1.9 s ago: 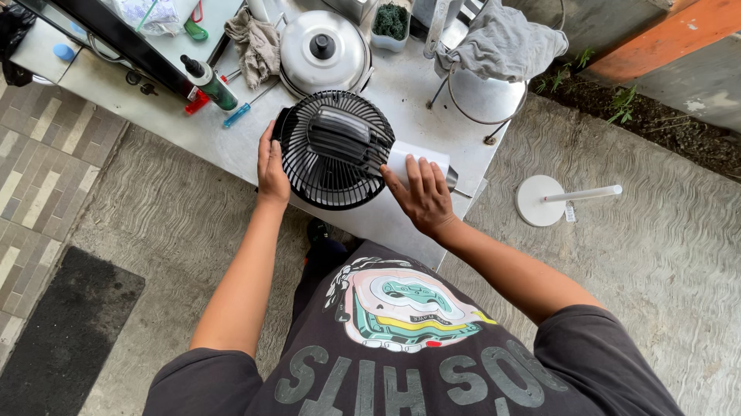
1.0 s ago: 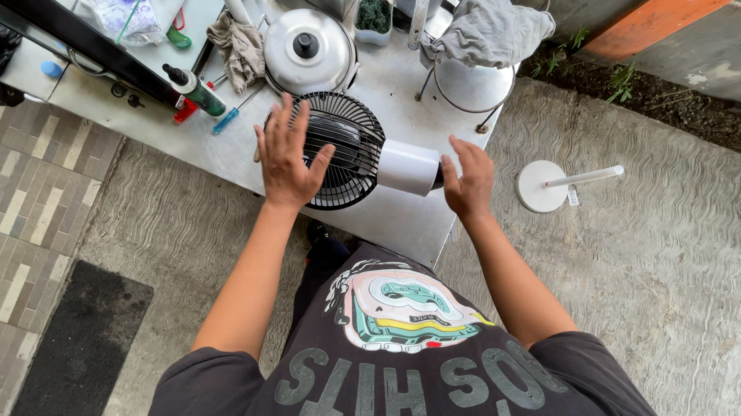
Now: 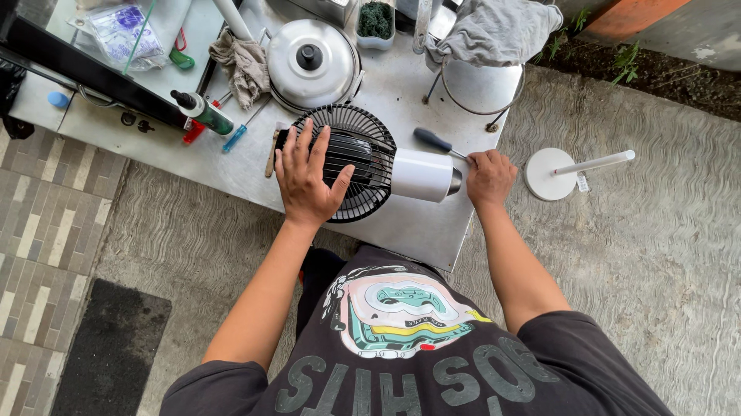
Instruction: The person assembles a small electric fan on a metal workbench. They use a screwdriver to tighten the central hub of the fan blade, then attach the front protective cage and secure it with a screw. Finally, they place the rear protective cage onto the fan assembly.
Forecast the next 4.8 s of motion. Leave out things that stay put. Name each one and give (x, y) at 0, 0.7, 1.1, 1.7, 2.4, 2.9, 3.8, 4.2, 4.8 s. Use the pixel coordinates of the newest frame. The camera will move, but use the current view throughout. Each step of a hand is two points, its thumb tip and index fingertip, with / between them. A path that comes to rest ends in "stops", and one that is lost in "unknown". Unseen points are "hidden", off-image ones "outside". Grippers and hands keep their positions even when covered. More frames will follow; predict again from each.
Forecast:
screwdriver with dark blue handle: (441, 144) (436, 137) (436, 137) (436, 137) (436, 137) (436, 137) (445, 133) (468, 108) (437, 121)
small metal screw: hidden hidden hidden outside outside (163, 57) (370, 127) (365, 134) (357, 137)
left hand: (352, 167)/(326, 129) (234, 157)/(229, 138) (30, 72)/(12, 65) outside outside (231, 78)/(224, 71) (365, 122)/(368, 122) (352, 128)/(359, 127) (345, 139)/(353, 135)
right hand: (470, 160)/(469, 159) (446, 139)/(448, 129) (192, 72)/(180, 55) (18, 7)/outside (89, 28)/(59, 9) (306, 106)/(282, 91) (446, 142)/(448, 131) (458, 116)/(470, 91) (428, 120)/(446, 97)

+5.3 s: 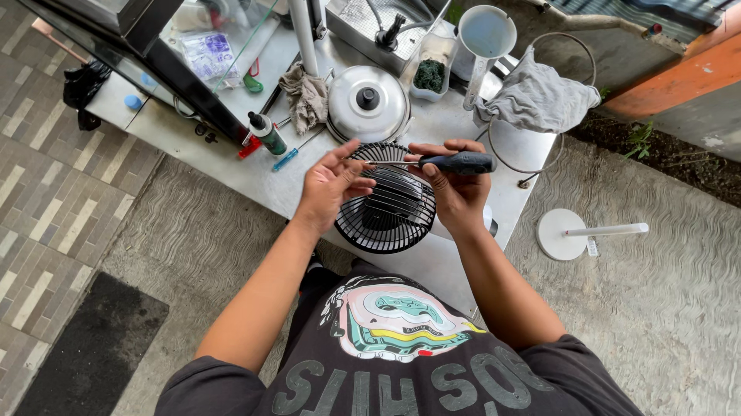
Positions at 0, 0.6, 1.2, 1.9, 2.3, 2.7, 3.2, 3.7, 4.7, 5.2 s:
screwdriver with dark blue handle: (442, 164) (358, 151) (343, 151) (345, 154) (337, 159) (346, 161) (348, 158) (346, 158) (351, 163) (344, 163)
left hand: (354, 166)/(357, 146) (320, 181)/(326, 159) (335, 172)/(336, 165) (338, 175)/(337, 167) (337, 172)/(336, 166) (342, 176)/(336, 160) (343, 175)/(337, 155) (340, 173)/(342, 156) (344, 177)/(349, 161) (342, 175)/(348, 160)
right hand: (430, 167)/(447, 145) (341, 157)/(351, 130) (326, 159)/(339, 138) (331, 162)/(336, 133) (327, 173)/(329, 140) (329, 172)/(351, 154) (331, 172)/(345, 149) (336, 173)/(342, 148) (344, 176)/(348, 147) (335, 178)/(345, 154)

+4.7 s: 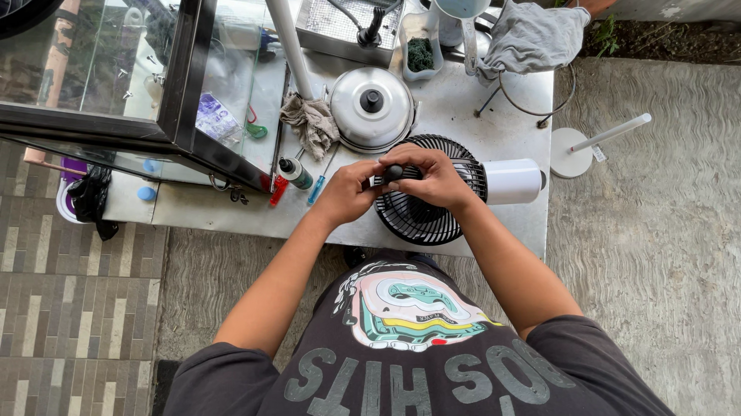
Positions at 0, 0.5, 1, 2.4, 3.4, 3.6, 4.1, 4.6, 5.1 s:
fan head with black cage and white housing: (447, 188) (445, 188) (445, 188) (444, 185) (447, 187) (447, 190) (462, 183) stops
screwdriver with dark blue handle: (393, 173) (391, 177) (393, 177) hidden hidden hidden (435, 169) (524, 168) (570, 120)
left hand: (391, 190)/(390, 173) (386, 189)/(387, 172) (392, 192)/(386, 170) (381, 195)/(379, 183) (378, 198)/(385, 184) (379, 198)/(384, 185) (398, 179)/(398, 169) (486, 152)/(483, 143) (524, 108)/(521, 103)
right hand: (392, 189)/(386, 160) (390, 195)/(391, 169) (383, 195)/(384, 167) (368, 191)/(388, 187) (386, 193)/(385, 190) (385, 196)/(386, 190) (450, 170)/(453, 157) (555, 177)/(548, 164) (584, 133)/(595, 109)

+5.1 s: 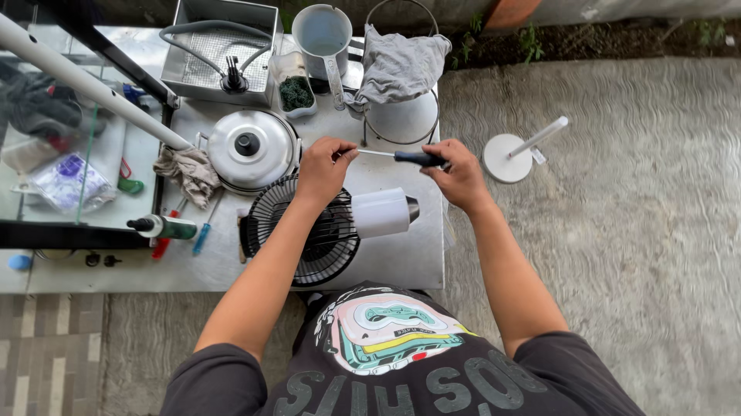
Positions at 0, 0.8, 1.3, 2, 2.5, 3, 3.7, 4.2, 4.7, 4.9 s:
screwdriver with dark blue handle: (408, 157) (402, 112) (406, 116) (406, 116) (406, 116) (406, 116) (406, 116) (406, 116) (402, 113) (391, 125)
small metal screw: hidden hidden hidden hidden hidden hidden hidden hidden (360, 150) (342, 146)
left hand: (355, 152)/(353, 148) (352, 145)/(339, 125) (267, 180)/(264, 165) outside outside outside (184, 199)/(175, 206) (362, 149)/(357, 149) (355, 152)/(357, 147) (330, 147)/(333, 142)
right hand: (423, 168)/(425, 146) (417, 127)/(421, 98) (342, 147)/(339, 131) outside outside outside (255, 201)/(240, 188) (408, 139)/(406, 123) (415, 122)/(410, 105) (409, 135)/(402, 119)

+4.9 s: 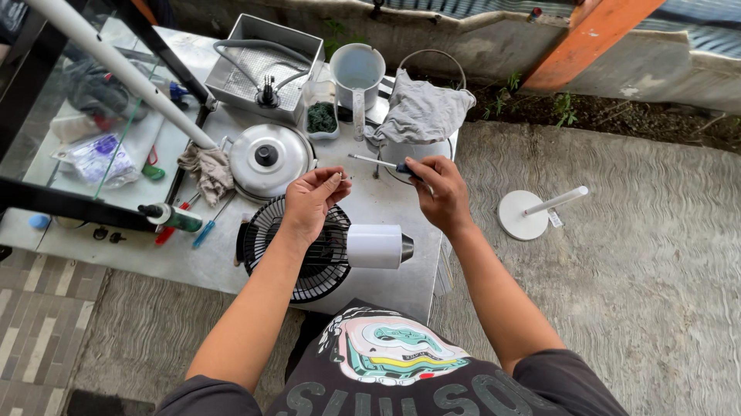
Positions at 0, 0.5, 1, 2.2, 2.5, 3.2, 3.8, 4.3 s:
screwdriver with dark blue handle: (397, 166) (368, 192) (343, 191) (279, 168) (263, 166) (261, 166) (255, 166) (258, 171)
small metal screw: (348, 177) (317, 185) (281, 185) hidden hidden hidden hidden hidden
left hand: (336, 176)/(341, 172) (304, 185)/(311, 182) (268, 186)/(274, 178) (262, 191)/(273, 186) (270, 192)/(283, 189) stops
right hand: (413, 179)/(408, 163) (385, 198)/(370, 187) (349, 197)/(361, 170) (278, 172)/(290, 148) (258, 172)/(260, 143) (256, 176)/(252, 149) (249, 172)/(233, 152) (253, 183)/(235, 163)

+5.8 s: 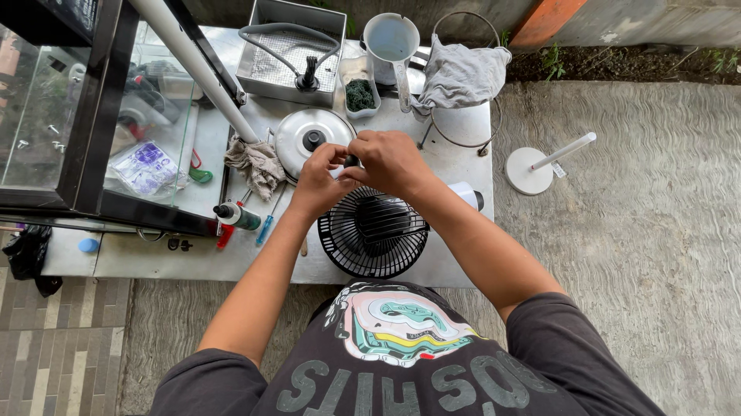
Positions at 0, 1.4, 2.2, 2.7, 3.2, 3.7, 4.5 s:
screwdriver with dark blue handle: (351, 162) (350, 157) (350, 163) (351, 163) (347, 176) (349, 179) (378, 159)
left hand: (357, 176)/(349, 156) (358, 168)/(350, 157) (358, 173)/(349, 160) (356, 176)/(361, 167) (364, 183)/(362, 171) (363, 182)/(363, 174) (371, 168)/(369, 165)
right hand: (345, 174)/(355, 157) (341, 168)/(365, 160) (352, 175)/(358, 161) (342, 168)/(364, 161) (363, 175)/(362, 176) (368, 178)/(364, 176) (390, 168)/(385, 154)

